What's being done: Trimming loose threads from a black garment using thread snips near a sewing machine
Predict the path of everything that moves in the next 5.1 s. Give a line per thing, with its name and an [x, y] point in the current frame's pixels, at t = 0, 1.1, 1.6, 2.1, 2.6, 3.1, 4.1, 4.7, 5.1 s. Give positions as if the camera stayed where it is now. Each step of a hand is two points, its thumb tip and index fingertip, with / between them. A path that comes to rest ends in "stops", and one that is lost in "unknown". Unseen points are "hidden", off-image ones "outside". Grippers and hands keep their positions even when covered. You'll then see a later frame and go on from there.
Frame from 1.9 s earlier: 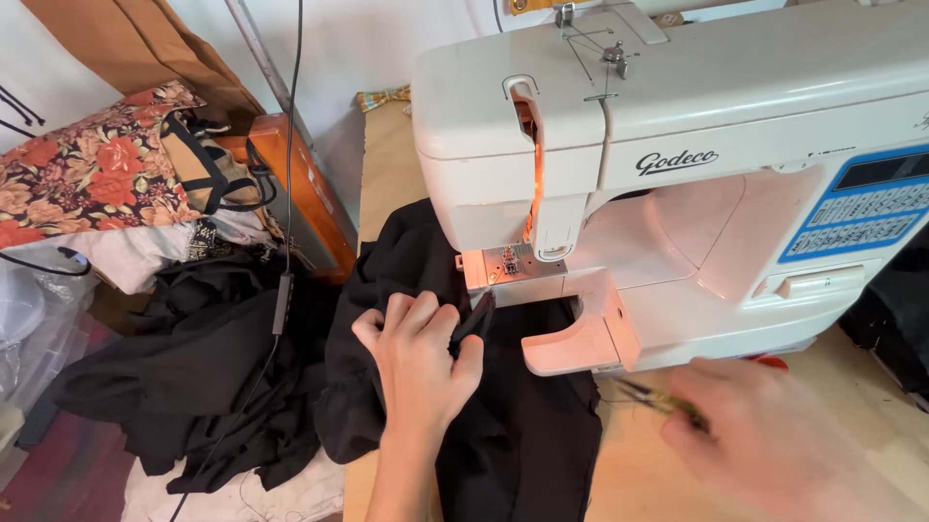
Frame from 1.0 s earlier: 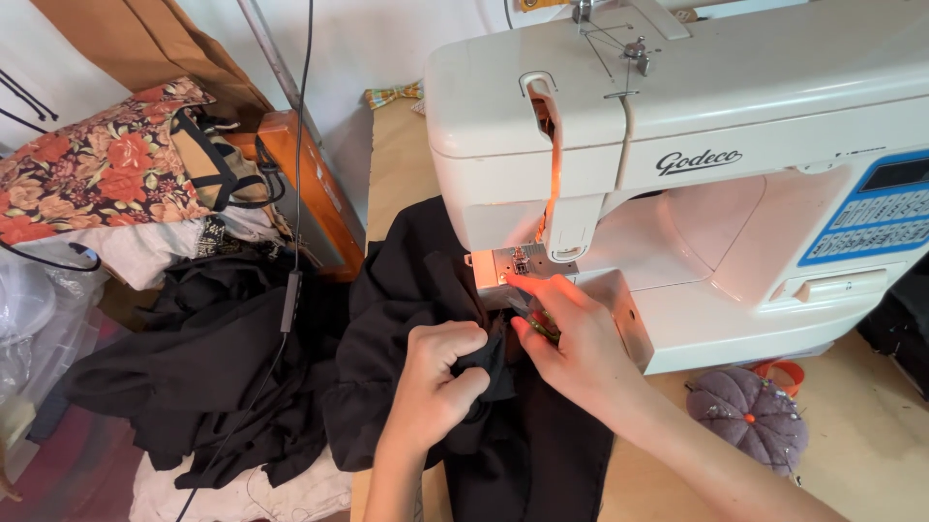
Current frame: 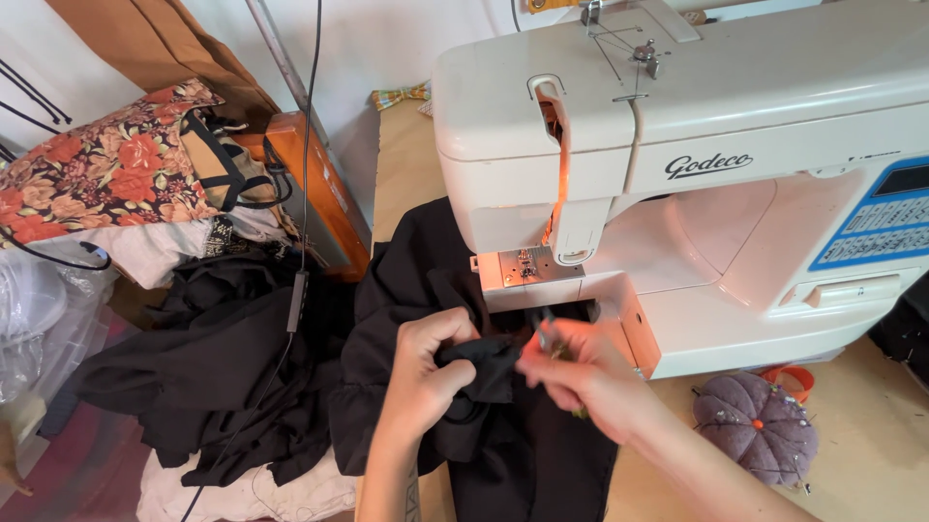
green-handled thread snips: [560, 357] [574, 354] [590, 335] [576, 338] [530, 358] [526, 361] [555, 368] [544, 369] [565, 362]
left hand: [464, 375]/[453, 365] [473, 383]/[501, 326] [479, 392]/[510, 335] [486, 369]/[513, 316] [500, 381]/[527, 314] [508, 386]/[536, 319] [488, 334]/[465, 326] [446, 336]/[462, 275] [458, 321]/[441, 263]
right hand: [521, 362]/[533, 365] [531, 330]/[519, 355] [548, 316]/[558, 336] [569, 321]/[556, 321] [532, 365]/[559, 381] [540, 366]/[556, 374] [509, 377]/[510, 371] [504, 391]/[493, 350] [534, 372]/[530, 372]

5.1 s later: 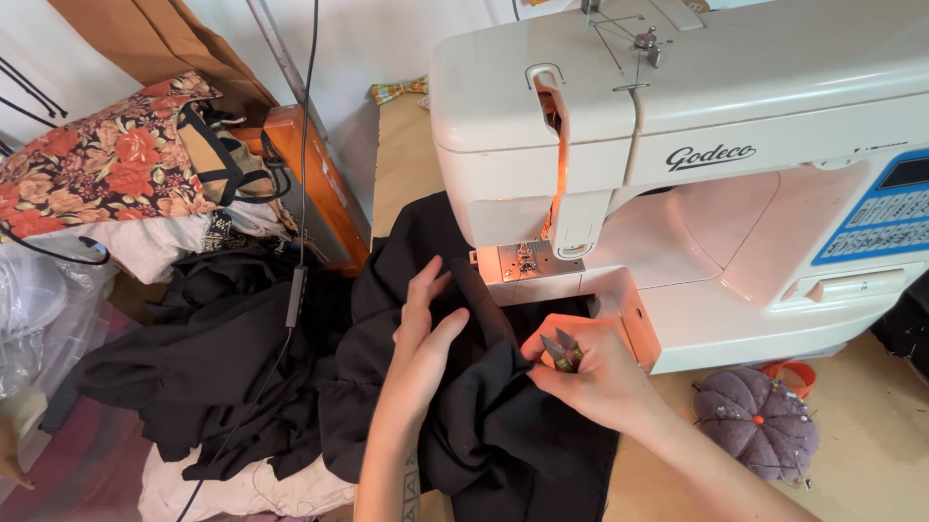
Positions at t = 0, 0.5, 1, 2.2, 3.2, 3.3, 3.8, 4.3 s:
green-handled thread snips: [566, 358] [543, 408] [596, 344] [603, 334] [598, 330] [596, 332] [594, 348] [592, 329]
left hand: [459, 316]/[441, 258] [481, 312]/[461, 262] [487, 329]/[461, 262] [475, 319]/[466, 302] [539, 347]/[548, 336] [475, 308]/[509, 317] [542, 360]/[538, 295] [504, 317]/[488, 324]
right hand: [535, 368]/[531, 368] [551, 383]/[488, 372] [545, 337]/[532, 300] [553, 330]/[575, 285] [550, 314]/[580, 344] [546, 322]/[583, 342] [550, 341]/[541, 324] [543, 328]/[545, 317]

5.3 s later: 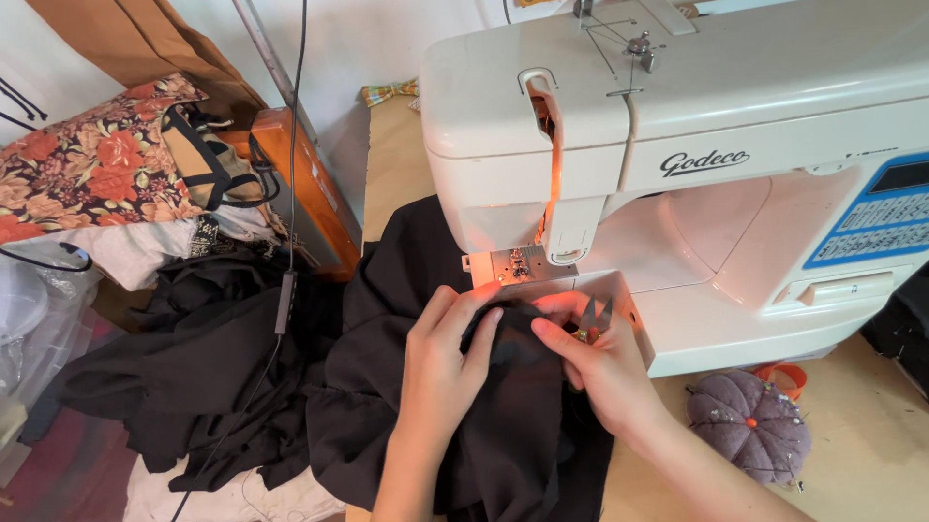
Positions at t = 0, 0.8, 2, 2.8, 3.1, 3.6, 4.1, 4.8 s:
black garment: [479, 397] [486, 396] [479, 385] [487, 381] [487, 378] [486, 380] [486, 382] [473, 382]
green-handled thread snips: [588, 332] [576, 332] [573, 324] [566, 323] [575, 313] [600, 269] [601, 258] [610, 260]
left hand: [494, 312]/[497, 286] [502, 317]/[507, 279] [486, 285]/[510, 282] [519, 281]/[508, 264] [523, 283]/[509, 265] [519, 276]/[504, 265] [520, 280]/[498, 264] [515, 293]/[503, 261]
right hand: [542, 324]/[538, 312] [529, 326]/[521, 281] [537, 308]/[522, 289] [532, 314]/[521, 283] [528, 307]/[561, 320] [579, 225]/[591, 242] [597, 202]/[591, 214] [591, 193]/[583, 195]

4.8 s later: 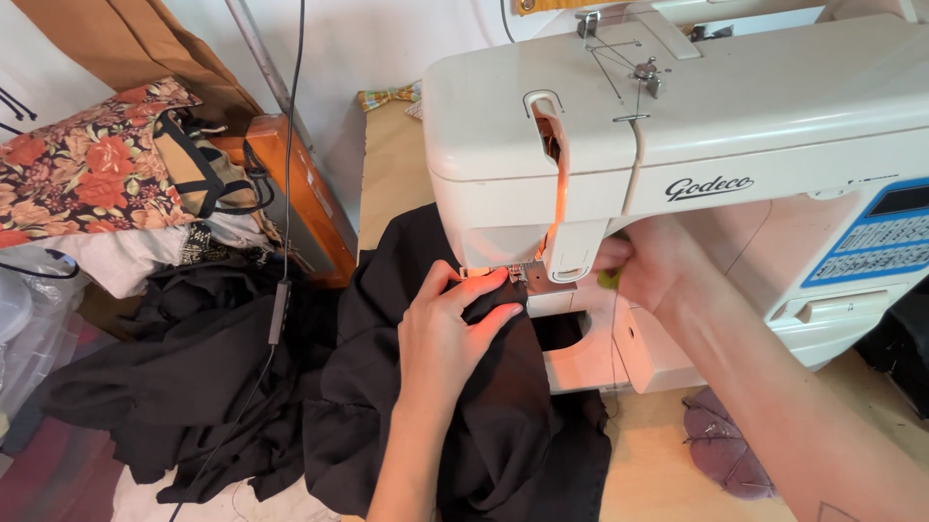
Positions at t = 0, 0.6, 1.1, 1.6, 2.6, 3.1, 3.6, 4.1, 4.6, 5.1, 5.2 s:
green-handled thread snips: [610, 276] [606, 299] [621, 400] [621, 422] [659, 426] stops
right hand: [591, 208]/[583, 210] [581, 300]/[586, 318] [653, 464]/[621, 396] [625, 433]/[624, 409] unknown

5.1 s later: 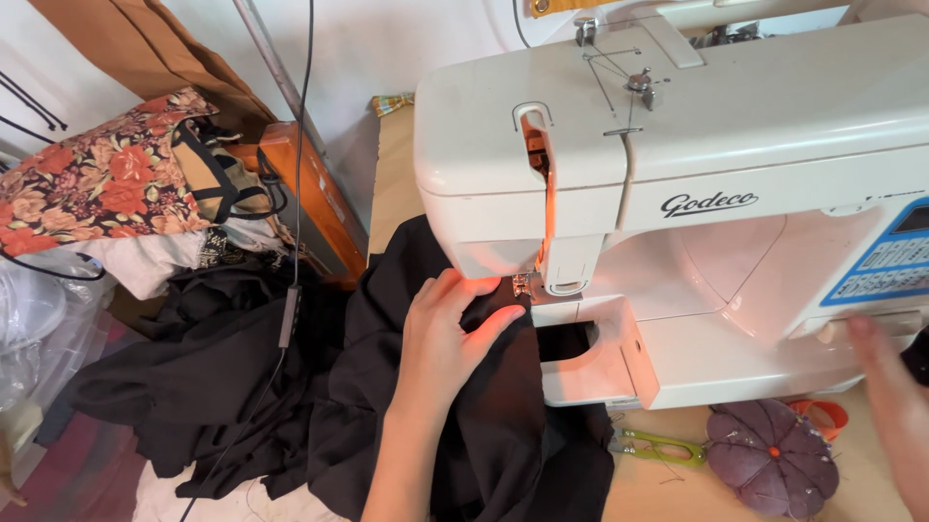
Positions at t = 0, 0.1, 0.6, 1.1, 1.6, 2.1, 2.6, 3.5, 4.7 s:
left hand: [517, 311]/[496, 285] [516, 311]/[497, 285] [514, 316]/[501, 290] [509, 314]/[497, 283] [506, 312]/[496, 278] [504, 315]/[494, 280] [499, 313]/[492, 278] [482, 305]/[491, 281] [503, 316]/[496, 279]

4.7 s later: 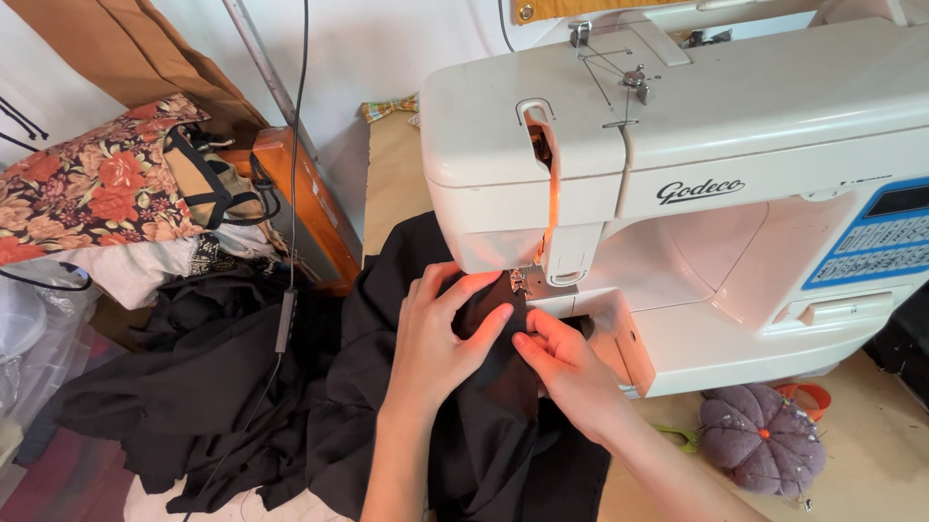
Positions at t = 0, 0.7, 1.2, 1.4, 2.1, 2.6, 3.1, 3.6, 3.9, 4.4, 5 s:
right hand: [516, 339]/[541, 356] [868, 234]/outside [791, 196]/outside [791, 197]/outside [813, 199]/outside [516, 353]/[520, 338] [516, 332]/[525, 351] [523, 328]/[530, 349] [520, 331]/[525, 348] [515, 335]/[524, 351] [516, 342]/[522, 362]

